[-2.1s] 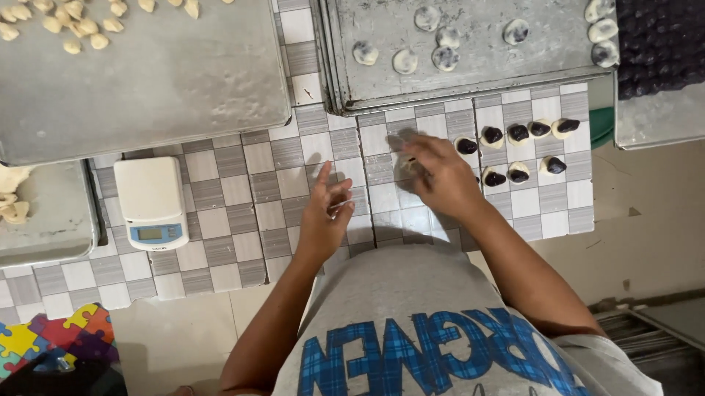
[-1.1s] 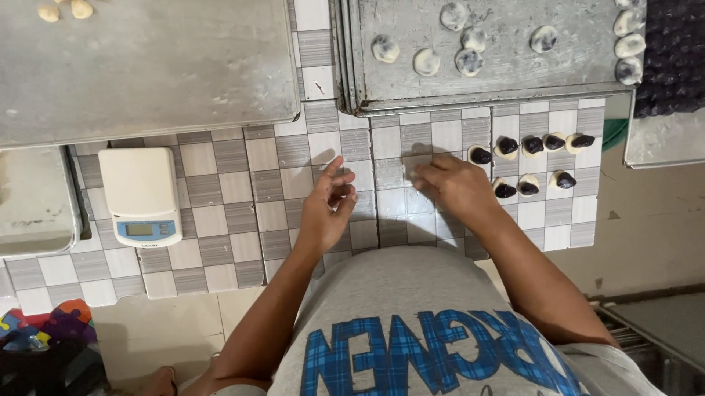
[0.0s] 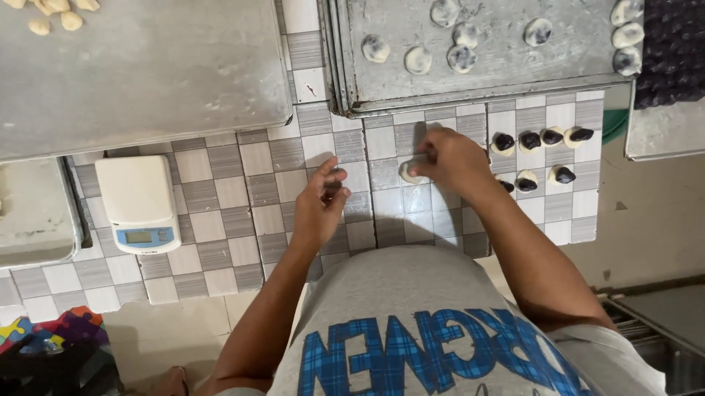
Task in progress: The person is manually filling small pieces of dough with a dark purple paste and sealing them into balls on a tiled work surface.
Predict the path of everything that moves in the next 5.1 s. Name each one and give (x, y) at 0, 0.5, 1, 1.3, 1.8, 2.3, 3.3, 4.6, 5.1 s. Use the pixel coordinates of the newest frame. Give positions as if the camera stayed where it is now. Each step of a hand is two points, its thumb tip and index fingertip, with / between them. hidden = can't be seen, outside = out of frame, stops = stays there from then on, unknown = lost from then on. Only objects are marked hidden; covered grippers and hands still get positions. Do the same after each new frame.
purple-filled dough piece: (411, 172) (406, 172) (428, 166) (652, 49) (504, 44) stops
purple-filled dough piece: (476, 153) (476, 153) (476, 153) (476, 153) (475, 153) (460, 213) (441, 238) (430, 217) (417, 212)
left hand: (343, 191)/(334, 161) (342, 190)/(331, 160) (341, 187)/(328, 156) (351, 195)/(338, 166) (377, 218)/(367, 186) (448, 231)/(447, 191) (437, 243)/(436, 214) (410, 229)/(405, 187) (407, 209)/(408, 187)
right hand: (415, 175)/(422, 155) (409, 177)/(409, 166) (437, 174)/(428, 167) (625, 21)/(631, 7) (477, 161)/(475, 145) (456, 219)/(455, 207) (442, 231)/(442, 219) (434, 214)/(428, 209) (422, 222)/(421, 209)

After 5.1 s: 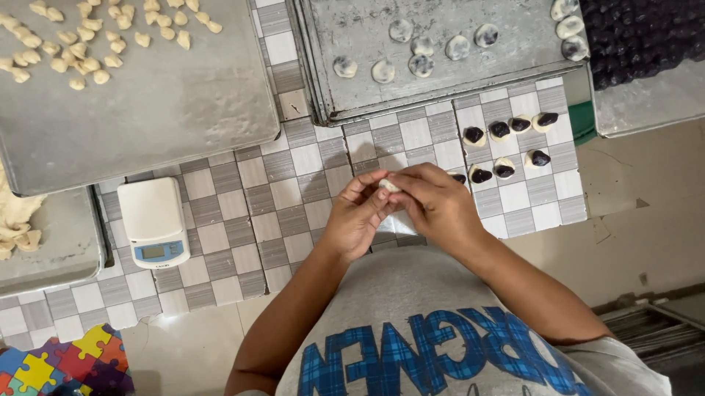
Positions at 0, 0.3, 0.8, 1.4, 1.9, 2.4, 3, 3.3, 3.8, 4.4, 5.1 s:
purple-filled dough piece: (389, 187) (393, 190) (389, 188) (407, 165) (407, 163) (406, 162) (404, 164) (446, 120) (520, 41) stops
purple-filled dough piece: (474, 135) (474, 135) (474, 135) (474, 135) (474, 135) (474, 135) (474, 135) (474, 135) (476, 134) (490, 165) (470, 213)
left hand: (384, 191)/(384, 173) (381, 183)/(391, 179) (379, 162)/(398, 186) (348, 167)/(365, 175) (353, 172)/(363, 174) (355, 172)/(363, 171) (356, 177)/(362, 172) (358, 184)/(362, 178) (405, 199)/(404, 191) (490, 183)/(479, 145) (466, 223)/(457, 192)
right hand: (391, 192)/(388, 180) (391, 201)/(389, 179) (397, 186)/(398, 179) (403, 166)/(403, 154) (375, 133)/(388, 90) (409, 160)/(413, 135) (409, 168)/(408, 161) (567, 44)/(579, 32) (476, 133)/(480, 122) (493, 169)/(485, 160) (470, 219)/(465, 195)

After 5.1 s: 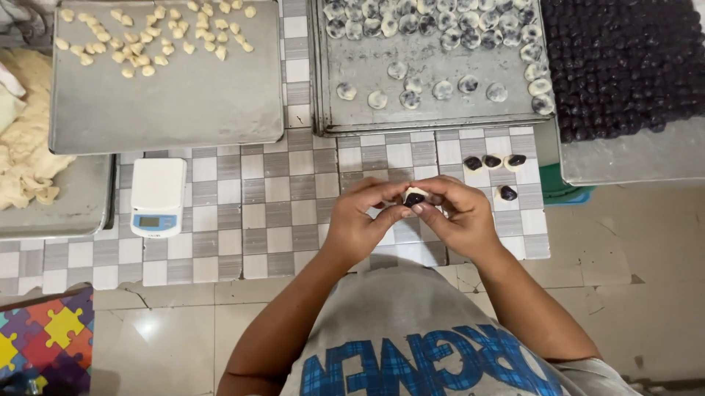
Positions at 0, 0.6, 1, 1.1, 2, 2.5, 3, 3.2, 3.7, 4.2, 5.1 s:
purple-filled dough piece: (414, 198) (370, 200) (367, 189) (379, 188) (378, 175) (383, 166) (379, 169) (380, 171) (370, 168) stops
left hand: (413, 210)/(407, 182) (369, 207)/(363, 186) (375, 198)/(373, 175) (378, 194)/(374, 175) (374, 192)/(373, 164) (359, 184)/(349, 158) (334, 181)/(322, 159) (329, 179)/(319, 157) (326, 180)/(319, 160) (323, 180)/(317, 160) (320, 177)/(314, 160)
right hand: (416, 207)/(413, 184) (373, 200)/(374, 188) (384, 194)/(368, 190) (389, 187)/(383, 169) (388, 179)/(381, 170) (385, 167)/(376, 167) (376, 176)/(375, 161) (377, 174)/(377, 166) (365, 172)/(376, 163) (375, 179)/(368, 157) (362, 156)/(380, 131)

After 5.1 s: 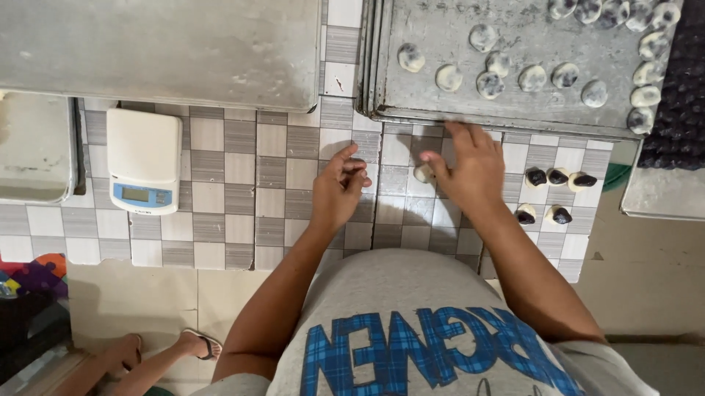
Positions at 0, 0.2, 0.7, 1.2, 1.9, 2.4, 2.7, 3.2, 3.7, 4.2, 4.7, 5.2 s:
purple-filled dough piece: (424, 173) (424, 174) (423, 174) (422, 173) (418, 175) (429, 176) outside (445, 33) stops
purple-filled dough piece: hidden hidden hidden (474, 213) (474, 213) (474, 213) (474, 213) (476, 212) (470, 226) (494, 267) (463, 258) (475, 254)
left hand: (359, 173)/(353, 148) (360, 173)/(354, 148) (358, 174)/(354, 150) (359, 174)/(354, 149) (361, 173)/(354, 147) (360, 172)/(354, 146) (363, 174)/(356, 147) (363, 178)/(357, 151) (421, 241)/(427, 209) (479, 261)/(485, 241) (451, 252)/(453, 229) (459, 253)/(464, 226)
right hand: (418, 160)/(444, 129) (412, 184)/(430, 171) (426, 187)/(420, 169) (437, 171)/(436, 161) (425, 179)/(426, 168) (438, 181)/(432, 172) (550, 6)/(550, 4) (475, 216)/(473, 196) (469, 236)/(471, 227) (486, 266)/(494, 239) (464, 263)/(469, 252) (470, 251)/(486, 230)

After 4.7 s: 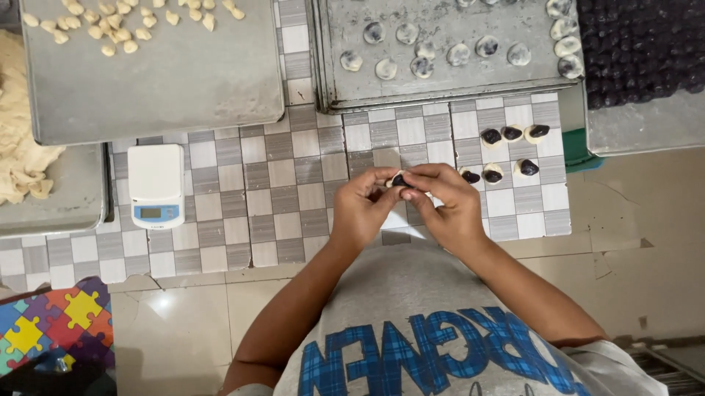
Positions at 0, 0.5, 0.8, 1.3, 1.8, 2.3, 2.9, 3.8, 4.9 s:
purple-filled dough piece: (399, 180) (402, 171) (403, 165) (395, 162) (393, 156) (390, 160) (412, 151) (408, 149) hidden
left hand: (400, 190)/(397, 169) (403, 185)/(400, 160) (396, 179)/(394, 155) (390, 170)/(386, 152) (386, 175)/(382, 140) (385, 169)/(386, 155) (380, 167)/(379, 157) (352, 169)/(352, 160) (349, 167)/(351, 160)
right hand: (405, 189)/(404, 176) (404, 174)/(406, 148) (404, 169)/(414, 156) (404, 171)/(400, 147) (401, 159)/(397, 148) (395, 165)/(390, 140) (413, 151)/(414, 143) (416, 164)/(407, 142) (377, 118)/(391, 81)

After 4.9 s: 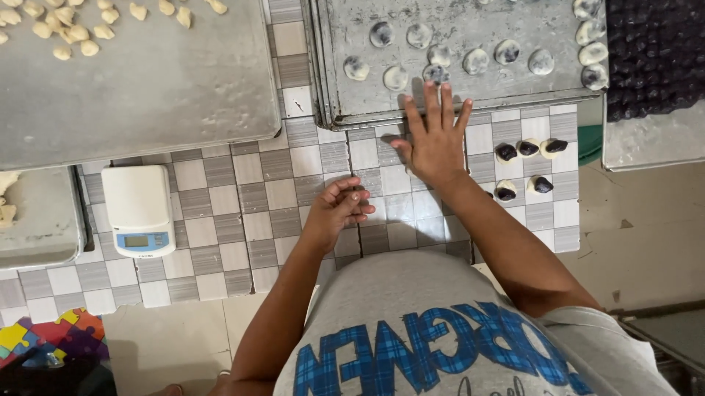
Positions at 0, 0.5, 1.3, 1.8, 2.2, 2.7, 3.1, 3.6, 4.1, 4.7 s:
purple-filled dough piece: hidden (419, 174) (417, 168) (413, 166) (413, 171) outside (476, 34) stops
purple-filled dough piece: (488, 196) (488, 196) (488, 196) (488, 196) (488, 196) (488, 196) (488, 196) (475, 210) (449, 240) (441, 222)
left hand: (358, 193)/(358, 181) (358, 193)/(359, 181) (359, 196)/(359, 181) (359, 195)/(359, 180) (359, 193)/(358, 179) (360, 192)/(358, 179) (363, 195)/(359, 180) (404, 225)/(400, 196) (442, 235)/(440, 216) (425, 231)/(429, 214)
right hand: (390, 142)/(404, 98) (417, 176)/(421, 172) (424, 168)/(420, 155) (413, 169)/(409, 153) (420, 174)/(418, 166) (549, 9)/outside (490, 190)/(483, 170) (476, 220)/(479, 215) (451, 250)/(448, 220) (434, 221)/(443, 203)

